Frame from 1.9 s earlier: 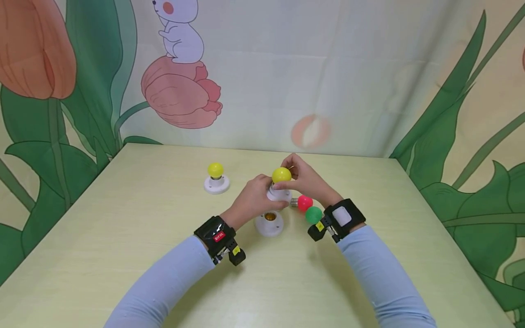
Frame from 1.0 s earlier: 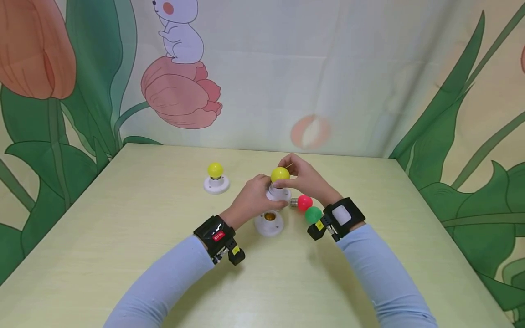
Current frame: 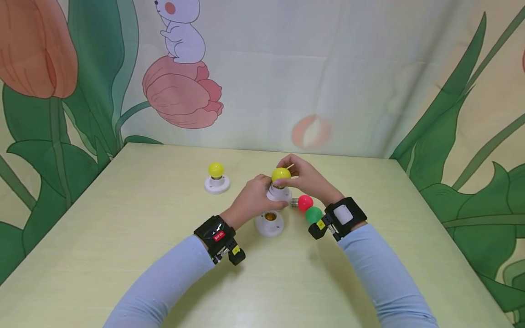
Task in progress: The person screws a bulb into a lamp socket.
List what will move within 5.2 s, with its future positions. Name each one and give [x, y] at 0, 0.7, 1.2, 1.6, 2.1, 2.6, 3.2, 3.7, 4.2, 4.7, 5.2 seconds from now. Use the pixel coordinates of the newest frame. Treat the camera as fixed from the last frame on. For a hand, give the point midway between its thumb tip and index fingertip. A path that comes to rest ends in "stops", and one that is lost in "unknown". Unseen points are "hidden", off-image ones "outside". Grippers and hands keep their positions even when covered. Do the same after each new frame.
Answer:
yellow light bulb: [281, 175] [279, 175] [280, 175] [280, 173] [276, 170] [275, 171] [272, 173] [271, 173] [256, 154] [254, 164] [250, 172]
white lamp socket: [279, 194] [278, 194] [279, 193] [279, 193] [275, 191] [273, 190] [272, 189] [270, 189] [256, 168] [254, 177] [252, 184]
left hand: [275, 191] [274, 190] [275, 189] [274, 189] [273, 188] [271, 188] [268, 186] [266, 185] [254, 165] [248, 171] [246, 177]
right hand: [270, 174] [268, 173] [268, 171] [268, 172] [264, 169] [263, 170] [278, 157] [291, 170] stops

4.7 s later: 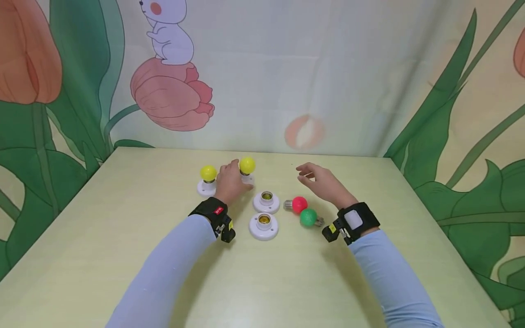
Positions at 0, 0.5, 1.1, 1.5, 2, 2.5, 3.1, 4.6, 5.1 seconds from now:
yellow light bulb: [247, 166] [243, 175] [240, 174] stops
white lamp socket: [247, 179] [247, 187] [223, 187] stops
white lamp socket: [263, 226] [263, 226] [263, 226] [263, 226] [266, 224] [266, 184] [265, 182] [271, 185] [271, 189]
green light bulb: [308, 218] [308, 218] [308, 218] [308, 218] [308, 218] [308, 218] [308, 218] [273, 157] [270, 170]
left hand: [241, 173] [239, 179] [246, 173] [246, 206] [259, 218] [260, 185] [260, 180] [267, 184] [266, 187]

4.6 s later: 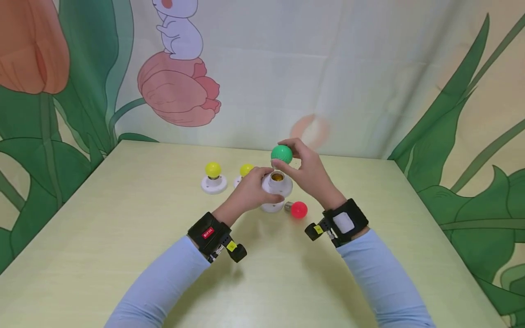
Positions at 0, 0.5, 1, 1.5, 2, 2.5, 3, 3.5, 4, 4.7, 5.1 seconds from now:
green light bulb: [281, 156] [278, 169] stops
right hand: [269, 156] [266, 165] [269, 169] [270, 164] [272, 166] [273, 162] [273, 165] [272, 168] [271, 165] [274, 162] [271, 167]

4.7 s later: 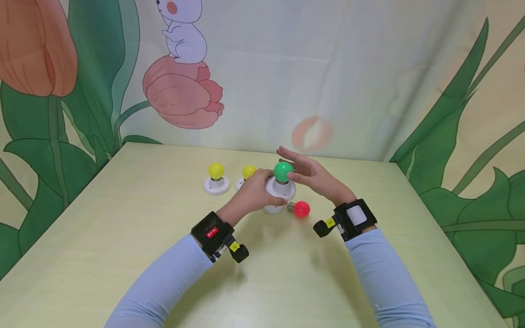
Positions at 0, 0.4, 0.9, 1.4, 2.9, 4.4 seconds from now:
right hand: [276, 163] [273, 168] [273, 165] [274, 171] [273, 168] [269, 173]

